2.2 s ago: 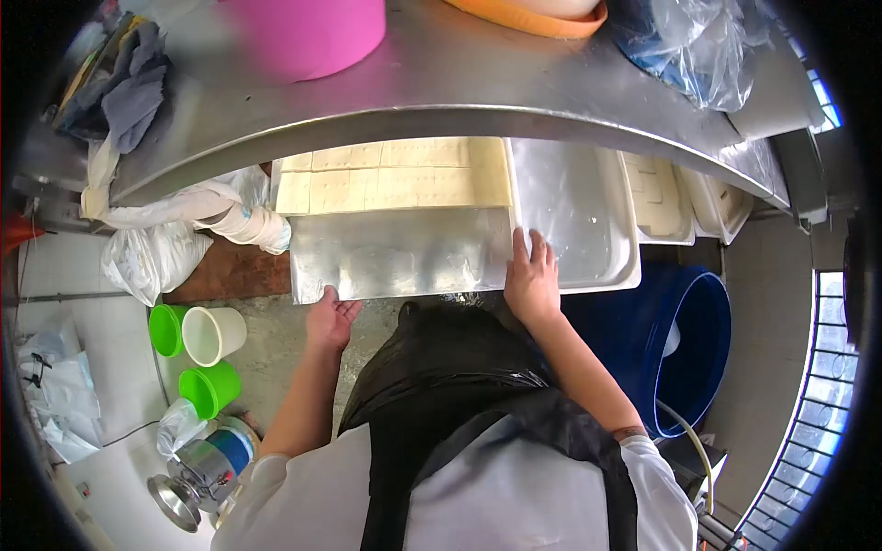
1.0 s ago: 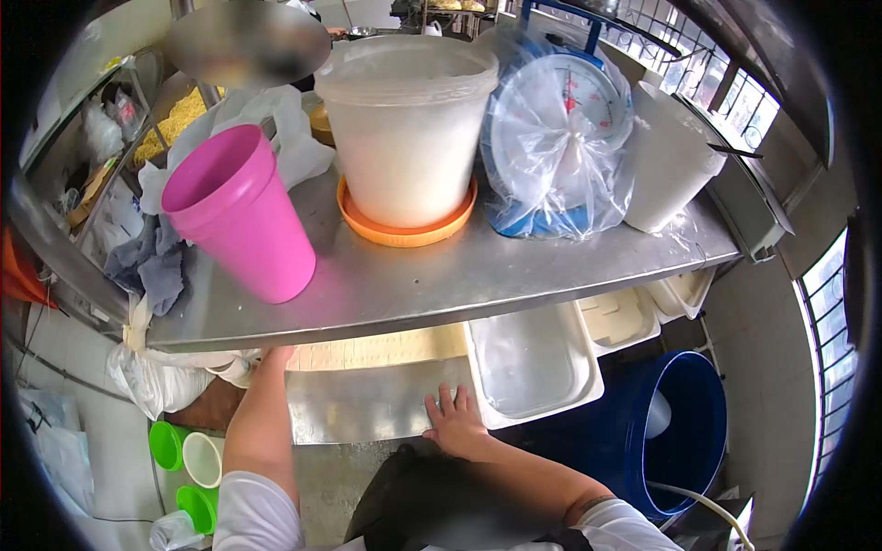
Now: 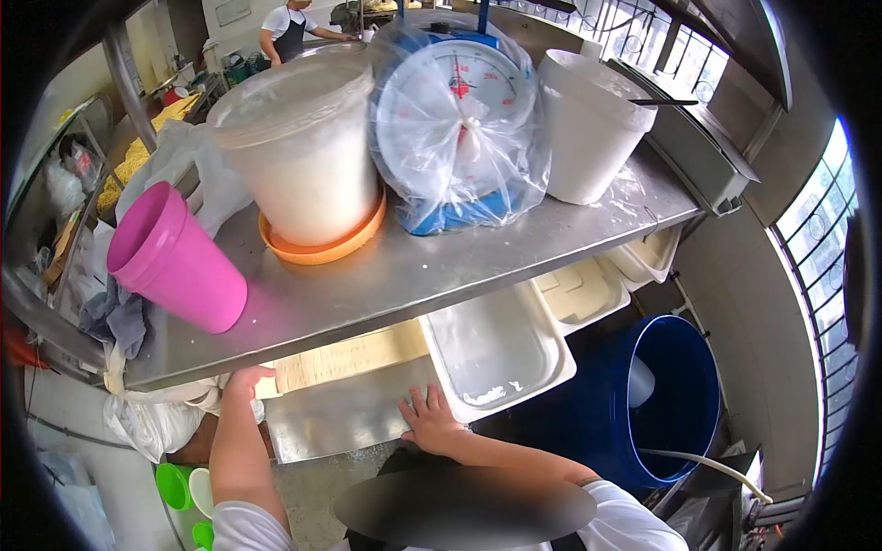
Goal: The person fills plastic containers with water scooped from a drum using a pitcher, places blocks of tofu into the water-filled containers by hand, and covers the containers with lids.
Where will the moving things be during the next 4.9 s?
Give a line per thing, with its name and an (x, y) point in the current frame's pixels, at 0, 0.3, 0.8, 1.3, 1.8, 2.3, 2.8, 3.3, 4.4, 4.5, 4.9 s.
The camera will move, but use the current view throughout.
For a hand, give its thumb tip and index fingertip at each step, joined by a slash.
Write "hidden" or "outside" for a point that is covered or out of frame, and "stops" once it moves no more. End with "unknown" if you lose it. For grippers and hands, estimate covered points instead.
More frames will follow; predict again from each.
tofu block: (267, 383) (264, 373) (300, 407) (395, 379) (453, 344) (450, 342) stops
tofu block: (292, 373) (292, 373) (292, 373) (292, 373) (289, 368) (290, 373) (319, 405) (488, 331) (479, 322) stops
tofu block: (320, 365) (320, 365) (320, 365) (320, 365) (320, 365) (320, 365) (320, 365) (308, 363) (336, 387) (371, 381) (468, 372)
left hand: (276, 370)/(270, 360) (272, 371)/(247, 353) (292, 399)/(286, 392) (339, 373)/(346, 367) (295, 354)/(280, 364) (291, 364)/(282, 360) (306, 393)/(315, 387) (317, 358)/(295, 364) (325, 377)/(333, 370) (347, 374)/(358, 364) (346, 347)/(320, 356)
right hand: (404, 430)/(404, 396) (405, 431)/(403, 396) (367, 415)/(367, 388) (402, 365)/(393, 353) (455, 336)/(459, 333) (456, 329)/(469, 318) (350, 399)/(356, 370) (491, 321)/(495, 310) (394, 371)/(399, 342) (386, 376)/(393, 348) (470, 358)/(477, 349)

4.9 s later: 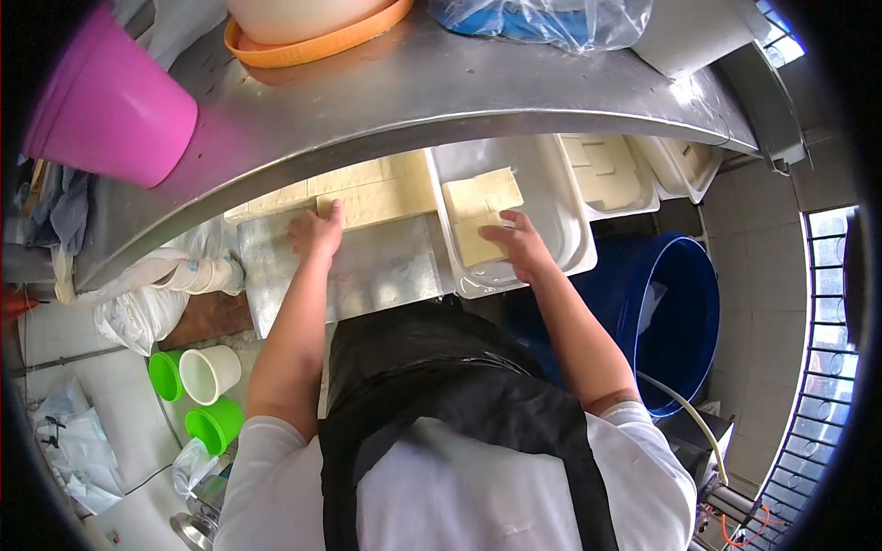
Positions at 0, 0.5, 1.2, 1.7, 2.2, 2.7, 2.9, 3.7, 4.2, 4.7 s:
tofu block: (331, 211) (347, 208) (484, 222) (506, 224) (511, 226) stops
tofu block: (368, 204) (368, 204) (368, 204) (376, 192) (374, 222) (520, 182) (506, 178) hidden hidden hidden
left hand: (339, 199)/(308, 211) (355, 193)/(342, 196) (386, 201)/(386, 208) (395, 181)/(371, 192) (372, 208)/(371, 207) (372, 280)/(376, 289) (333, 315)/(344, 322) (292, 246)/(281, 244) (243, 180)/(229, 172) (264, 225)/(246, 200)
right hand: (486, 223)/(494, 214) (476, 227)/(491, 221) (498, 203)/(495, 189) (511, 220)/(521, 210) (494, 212)/(499, 186) (533, 168)/(533, 156) (533, 162)/(541, 148) (453, 255)/(464, 224) (436, 271)/(458, 239) (441, 272)/(458, 240)

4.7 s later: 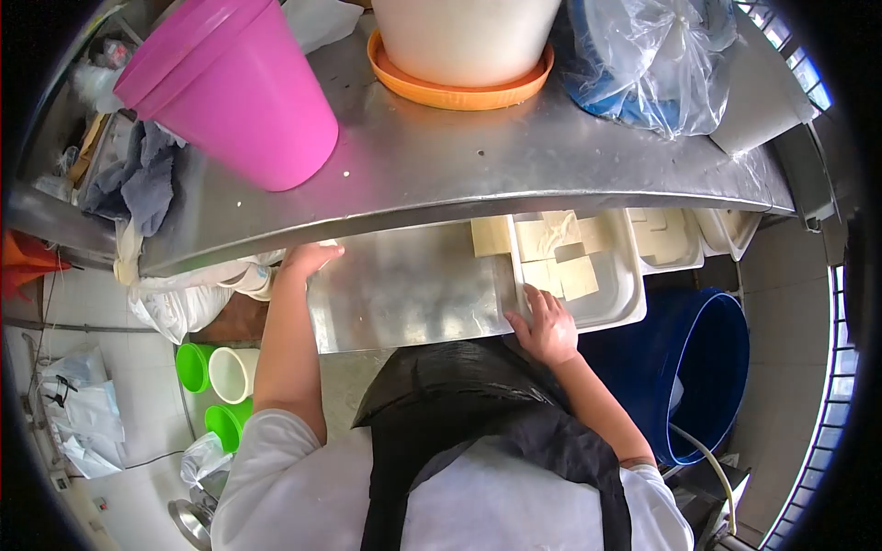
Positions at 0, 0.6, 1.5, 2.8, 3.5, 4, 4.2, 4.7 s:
tofu block: (328, 244) (430, 302) hidden hidden hidden hidden hidden hidden
tofu block: hidden hidden hidden hidden hidden (400, 251) (478, 290) (618, 263)
left hand: (337, 243)/(319, 215) (434, 297)/(437, 270) (325, 197)/(315, 176) (507, 219)/(519, 225) (395, 207)/(377, 187) (403, 262)/(399, 232) (471, 287)/(480, 264) (453, 177)/(432, 160)
right hand: (512, 312)/(530, 284) (463, 299)/(471, 258) (548, 180)/(552, 170) (546, 236)/(539, 220) (569, 177)/(572, 167) (575, 266)/(580, 255) (530, 286)/(541, 261) (622, 254)/(640, 245)

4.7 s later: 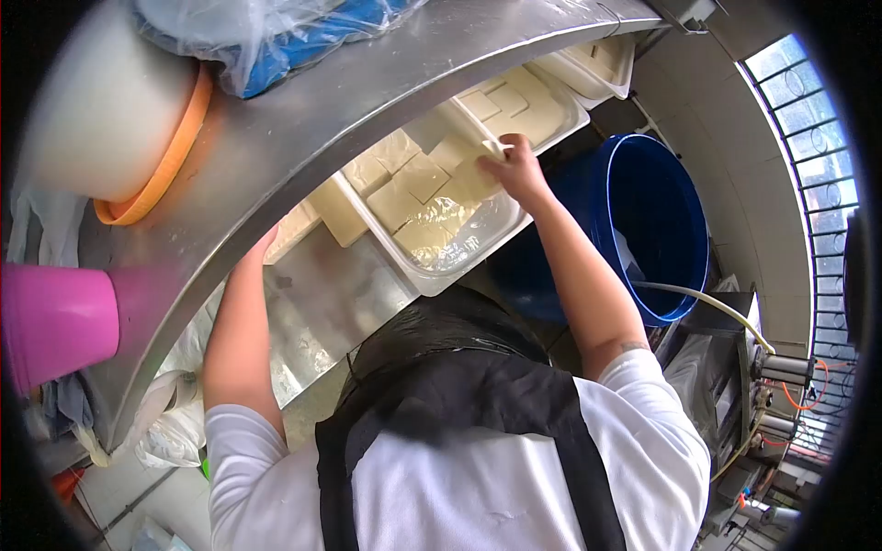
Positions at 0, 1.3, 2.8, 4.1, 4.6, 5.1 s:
tofu block: (280, 240) (331, 257) hidden hidden hidden hidden
tofu block: (303, 218) hidden (357, 258) hidden hidden hidden
left hand: (284, 191)/(263, 186) (311, 229)/(324, 217) (336, 227)/(347, 220) (388, 182)/(421, 191) (357, 188)/(360, 189) (330, 291)/(290, 273)
right hand: (481, 160)/(500, 140) (335, 240)/(339, 206) (353, 254)/(348, 204) (439, 200)/(445, 173) (407, 107)/(404, 97) (396, 99)/(395, 88)

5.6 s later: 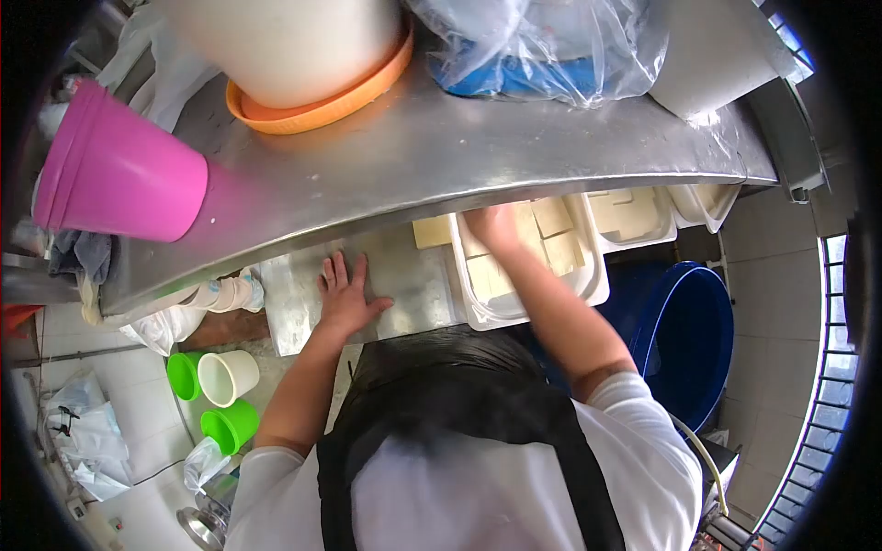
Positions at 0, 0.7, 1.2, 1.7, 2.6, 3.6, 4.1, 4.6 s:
tofu block: (431, 231) (418, 244) (418, 234) (412, 221) hidden hidden hidden hidden
left hand: (390, 301)/(361, 254) (388, 316)/(359, 274) (382, 308)/(355, 266) (398, 216)/(412, 218) (427, 172)/(416, 154) (437, 219)/(425, 190) (455, 123)/(457, 117) (492, 131)/(480, 127)
right hand: (464, 195)/(463, 183) (423, 251)/(451, 220) (426, 233)/(449, 210) (407, 238)/(434, 214) (555, 136)/(552, 123) (475, 149)/(473, 131) (493, 181)/(484, 161) (580, 248)/(580, 234)

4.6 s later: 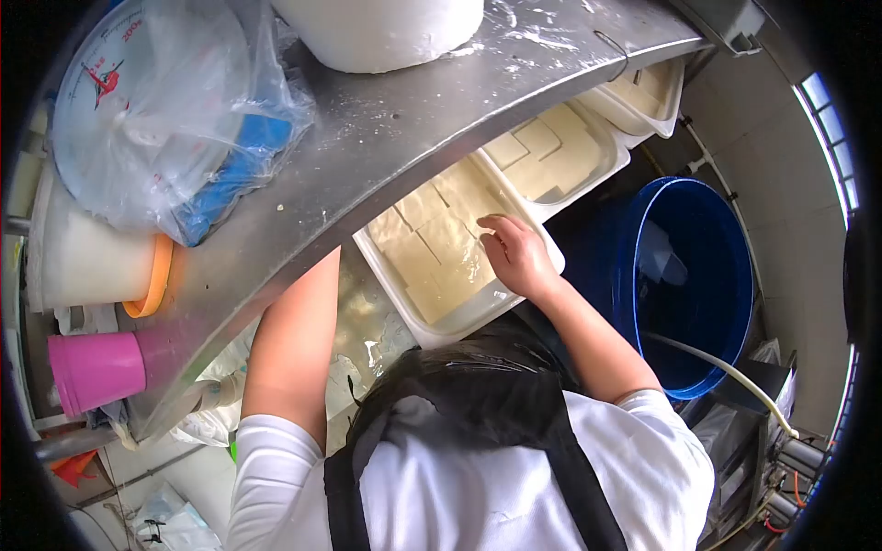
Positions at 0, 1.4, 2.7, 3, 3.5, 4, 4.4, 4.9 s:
flat metal tray: (353, 324) (340, 267) (288, 295) (288, 295) (288, 295) (288, 295) (274, 314) (275, 303)
white plastic container: (448, 241) (435, 233) (424, 226) (426, 227) (439, 226) stops
white plastic pitcher: (659, 255) (659, 255) (659, 255) (649, 245) (662, 264) (703, 399) (444, 505) (365, 437)
left hand: (361, 162)/(357, 160) (306, 275)/(304, 228) (394, 294)/(378, 292) (386, 298)/(374, 294) (395, 292)/(391, 285) (390, 411)/(402, 417) (349, 391)/(333, 364) (345, 385)/(334, 347)
right hand: (485, 240)/(481, 224) (442, 337)/(467, 320) (676, 272)/(692, 263) (654, 278)/(660, 264) (667, 261)/(667, 261) (762, 392)/(758, 388) (519, 477)/(541, 450) (298, 433)/(310, 408)

